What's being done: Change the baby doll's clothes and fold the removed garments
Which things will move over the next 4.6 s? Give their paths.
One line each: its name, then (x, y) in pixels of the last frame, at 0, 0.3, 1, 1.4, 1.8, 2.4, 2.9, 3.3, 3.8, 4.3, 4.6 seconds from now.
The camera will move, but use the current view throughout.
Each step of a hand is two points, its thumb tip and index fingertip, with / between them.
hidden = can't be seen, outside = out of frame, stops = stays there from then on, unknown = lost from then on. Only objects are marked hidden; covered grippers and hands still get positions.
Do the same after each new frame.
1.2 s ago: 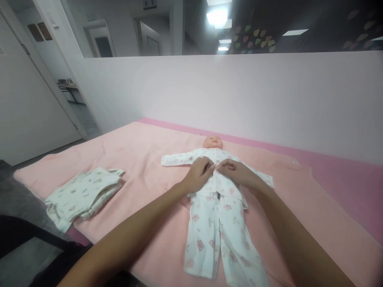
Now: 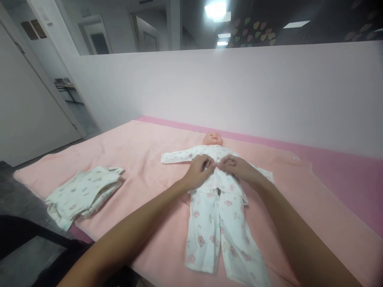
left hand: (217, 164)/(213, 169) (218, 164)/(214, 169) (214, 151)/(211, 156) (215, 152)/(211, 155) (214, 152)/(212, 155) (215, 151)/(213, 154) (215, 145)/(211, 150) stops
right hand: (215, 167)/(222, 167) (218, 166)/(223, 167) (216, 152)/(219, 157) (216, 153)/(218, 158) (217, 154)/(220, 157) (218, 154)/(219, 155) (220, 146)/(221, 149) (215, 144)/(217, 150) stops

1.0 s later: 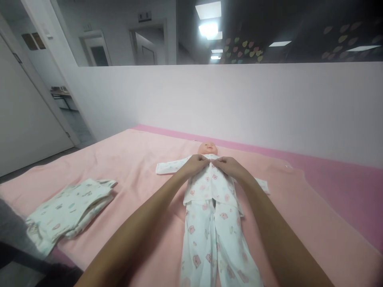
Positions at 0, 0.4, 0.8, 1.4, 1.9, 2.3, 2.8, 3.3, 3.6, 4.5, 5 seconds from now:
left hand: (210, 162)/(206, 167) (210, 163)/(207, 166) (210, 163)/(208, 166) (210, 162)/(208, 165) (210, 156)/(206, 160) (210, 154)/(207, 160) (209, 155)/(208, 159) (209, 156)/(204, 160) (209, 155)/(207, 160) stops
right hand: (212, 163)/(214, 168) (212, 164)/(214, 169) (212, 165)/(215, 168) (214, 165)/(214, 166) (215, 157)/(216, 159) (210, 155)/(213, 161) stops

